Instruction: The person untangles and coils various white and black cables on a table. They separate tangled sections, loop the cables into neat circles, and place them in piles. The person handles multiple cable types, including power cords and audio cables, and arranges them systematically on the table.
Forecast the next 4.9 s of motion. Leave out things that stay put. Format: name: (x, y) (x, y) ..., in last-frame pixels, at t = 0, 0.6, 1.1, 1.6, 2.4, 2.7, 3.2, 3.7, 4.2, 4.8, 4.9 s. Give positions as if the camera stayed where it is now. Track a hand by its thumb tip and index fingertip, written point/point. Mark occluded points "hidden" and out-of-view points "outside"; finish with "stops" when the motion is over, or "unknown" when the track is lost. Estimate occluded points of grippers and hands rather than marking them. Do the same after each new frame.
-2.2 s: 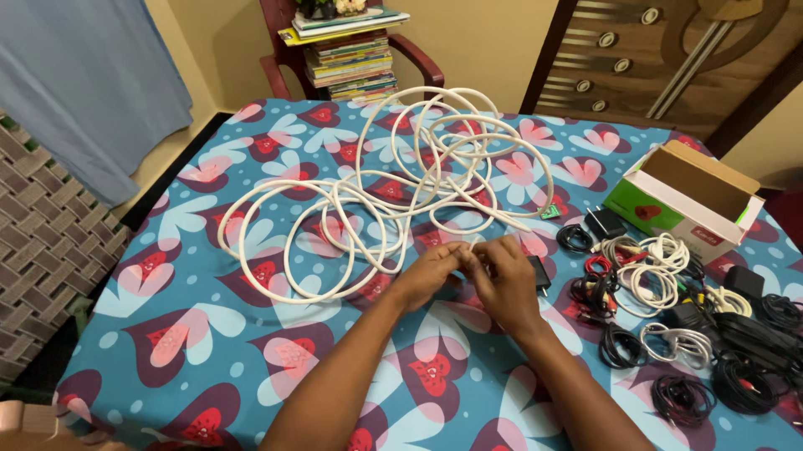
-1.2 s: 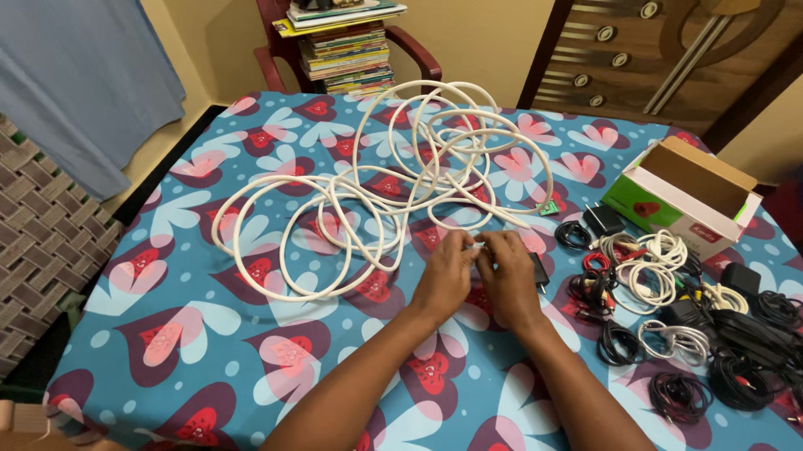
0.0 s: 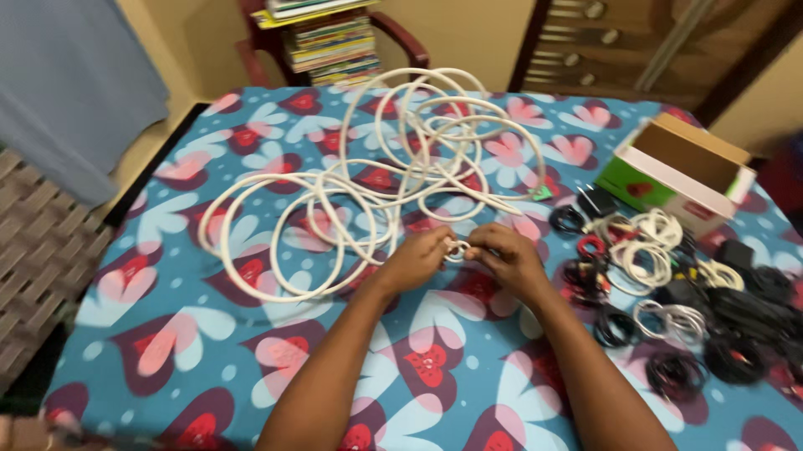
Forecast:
small coiled white cable: (457, 249) (463, 253) (545, 235) (622, 246) (590, 249) (579, 250) stops
long thick white cable: (383, 188) (383, 188) (383, 188) (383, 188) (383, 188) (387, 190) (363, 187) (360, 188) (364, 191) stops
left hand: (449, 242)/(454, 247) (453, 245)/(462, 247) (529, 238)/(532, 238) (603, 254)/(603, 234) (431, 263)/(428, 242) (414, 261)/(417, 245) (326, 193)/(332, 174) (358, 208)/(359, 175) (456, 260)/(447, 225) (381, 242)/(387, 221) (386, 238)/(387, 230)
right hand: (465, 252)/(465, 240) (472, 244)/(467, 236) (547, 239)/(553, 234) (628, 237)/(631, 240) (512, 210)/(515, 183) (426, 267)/(427, 261) (407, 237)/(401, 234) (408, 270)/(390, 257) (449, 201)/(434, 198) (439, 224)/(429, 209) (437, 224)/(425, 206)

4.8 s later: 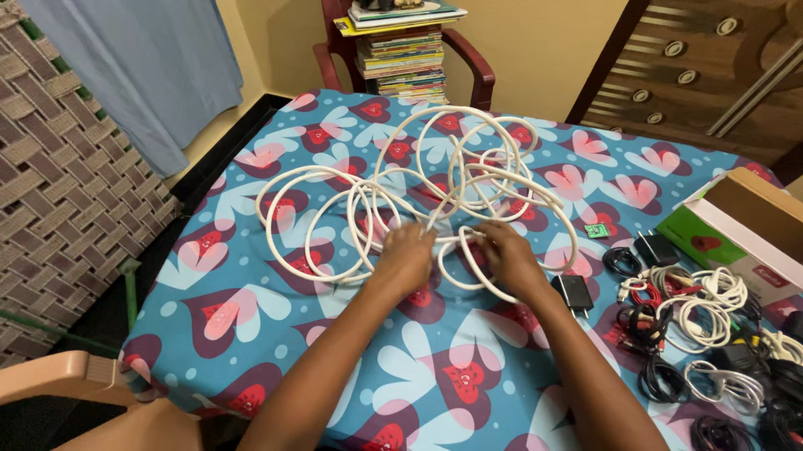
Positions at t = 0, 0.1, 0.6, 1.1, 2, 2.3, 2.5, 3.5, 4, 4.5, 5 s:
long thick white cable: (420, 203) (420, 203) (422, 202) (420, 202) (419, 205) (420, 205) (420, 203) (357, 200) (340, 203) (360, 206) (375, 203)
left hand: (425, 252)/(433, 233) (430, 249)/(431, 241) (368, 161)/(381, 171) (458, 208)/(473, 205) (427, 255)/(401, 224) (403, 242)/(384, 213) (339, 198)/(341, 182) (310, 199)/(318, 171) (403, 219)/(408, 208) (471, 237)/(453, 251) (438, 203)/(461, 222)
right hand: (484, 243)/(476, 227) (483, 243)/(473, 224) (509, 233)/(494, 208) (514, 224)/(504, 206) (489, 242)/(495, 242) (455, 267)/(447, 274) (475, 263)/(464, 276) (501, 242)/(491, 231) (472, 243)/(459, 213) (561, 209)/(556, 210) (519, 244)/(529, 229)

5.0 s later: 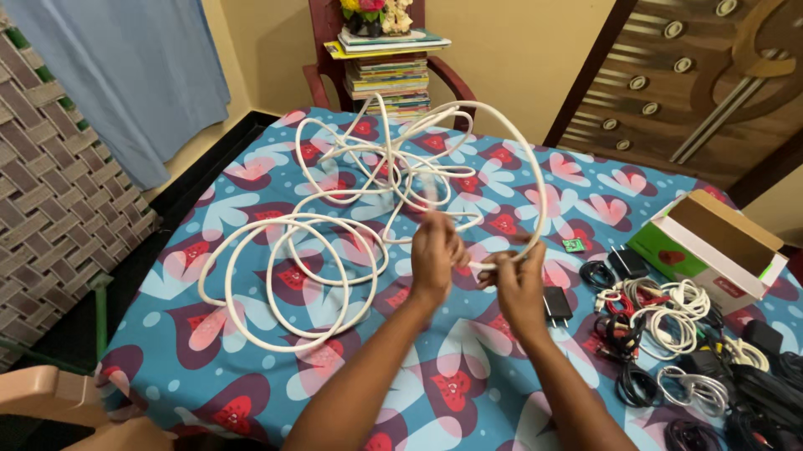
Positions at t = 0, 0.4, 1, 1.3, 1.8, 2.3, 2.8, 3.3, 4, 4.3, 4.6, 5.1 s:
long thick white cable: (370, 213) (382, 221) (384, 217) (389, 217) (391, 218) (393, 218) (391, 218) (388, 223) (384, 226) (362, 230) (315, 211) (353, 214)
left hand: (431, 215)/(453, 233) (455, 245)/(451, 276) (462, 261)/(463, 271) (465, 252)/(479, 256) (481, 288)/(482, 251) (467, 255)/(475, 255) (465, 248)/(468, 251) (460, 249)/(460, 257) (480, 209)/(469, 195) (299, 183)/(307, 182) (224, 173)/(235, 177) (329, 143)/(329, 111)
right hand: (507, 256)/(516, 242) (532, 251)/(533, 233) (504, 267)/(498, 253) (512, 255)/(502, 256) (501, 263)/(483, 264) (501, 258)/(496, 256) (481, 278)/(487, 244) (458, 296)/(460, 280) (502, 273)/(499, 270) (586, 254)/(587, 261) (604, 251)/(605, 254) (601, 241)/(597, 249)

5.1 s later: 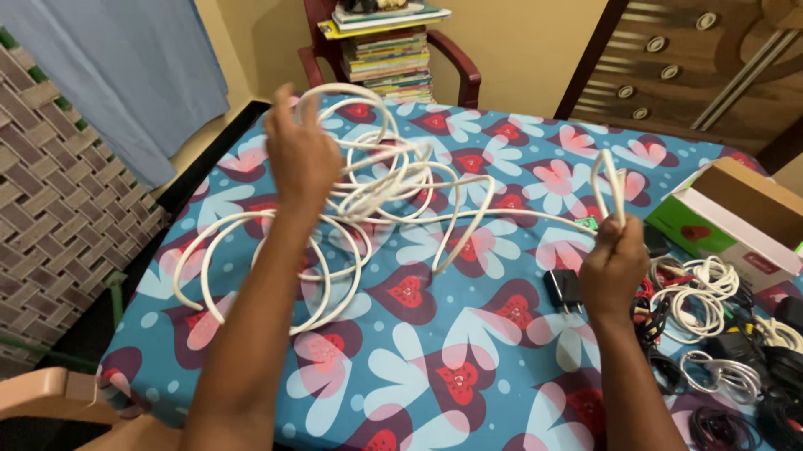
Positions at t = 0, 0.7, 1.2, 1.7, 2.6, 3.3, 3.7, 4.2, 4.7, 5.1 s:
long thick white cable: (345, 207) (352, 204) (357, 198) (355, 195) (355, 199) (354, 205) (360, 213) (359, 213) (371, 220) (367, 218)
left hand: (316, 133)/(312, 98) (328, 51)/(323, 46) (459, 165)/(415, 140) (520, 282)/(516, 225) (514, 274)/(516, 250) (498, 264)/(490, 251) (490, 235)/(496, 242) (486, 259)/(475, 253) (498, 253)/(490, 243) (511, 286)/(495, 251)
right hand: (611, 219)/(607, 228) (615, 227)/(597, 241) (596, 232)/(575, 239) (556, 224)/(536, 231) (543, 229)/(529, 214) (556, 230)/(540, 244) (524, 241)/(515, 241) (533, 237)/(524, 244) (523, 243)/(515, 244) (489, 277)/(486, 232)

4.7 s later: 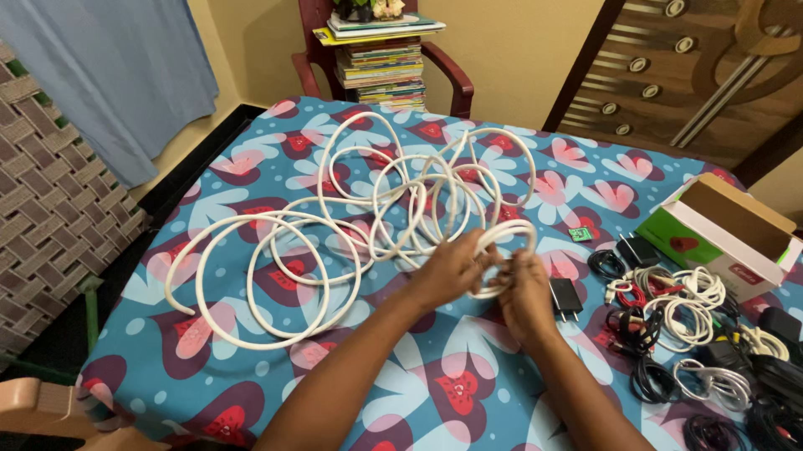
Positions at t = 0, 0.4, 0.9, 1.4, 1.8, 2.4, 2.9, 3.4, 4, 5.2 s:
long thick white cable: (370, 222) (367, 220) (369, 224) (372, 223) (376, 234) (430, 228) (434, 203) (447, 208) (422, 196) (420, 234)
left hand: (497, 258)/(489, 248) (510, 290)/(494, 256) (507, 292)/(484, 211) (478, 251)/(467, 244) (491, 281)/(491, 266) (438, 269)/(443, 258) (339, 231)/(372, 206) (513, 131)/(508, 96) (271, 106)/(276, 119) (575, 249)/(575, 255)
right hand: (520, 249)/(512, 249) (486, 281)/(485, 237) (489, 292)/(477, 262) (511, 254)/(509, 231) (490, 283)/(492, 250) (644, 238)/(613, 244) (649, 237)/(621, 245) (626, 228)/(597, 239) (726, 264)/(712, 269) (593, 239)/(573, 234)

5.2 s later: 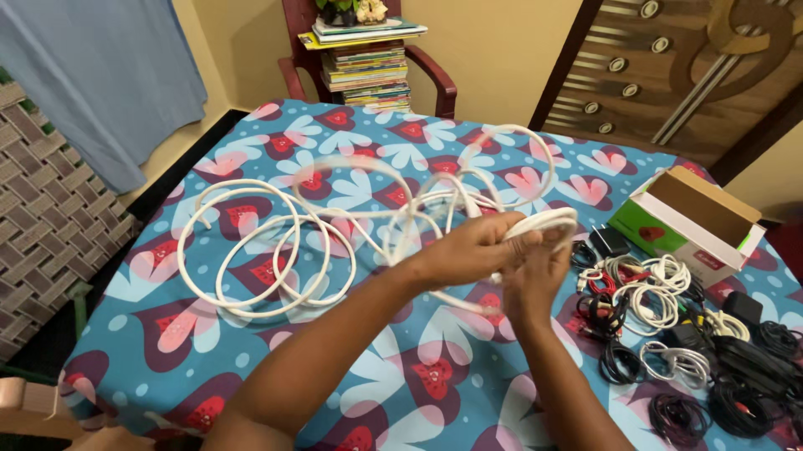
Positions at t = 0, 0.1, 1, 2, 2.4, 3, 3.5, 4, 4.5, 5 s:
long thick white cable: (395, 232) (402, 239) (399, 245) (398, 243) (388, 243) (385, 248) (386, 250) (421, 231) (425, 231) (427, 233)
left hand: (535, 240)/(538, 247) (526, 231)/(530, 240) (536, 308)/(535, 287) (493, 278)/(485, 257) (487, 263)/(466, 250) (494, 284)/(457, 196) (456, 253)/(444, 188) (465, 267)/(459, 216) (459, 274)/(465, 262) (439, 274)/(458, 261)
right hand: (558, 233)/(541, 230) (536, 224)/(529, 219) (562, 231)/(559, 234) (478, 268)/(527, 219) (479, 284)/(470, 240) (455, 307)/(462, 288) (445, 312)/(444, 298) (518, 242)/(503, 241) (574, 224)/(555, 224) (648, 226)/(624, 228)

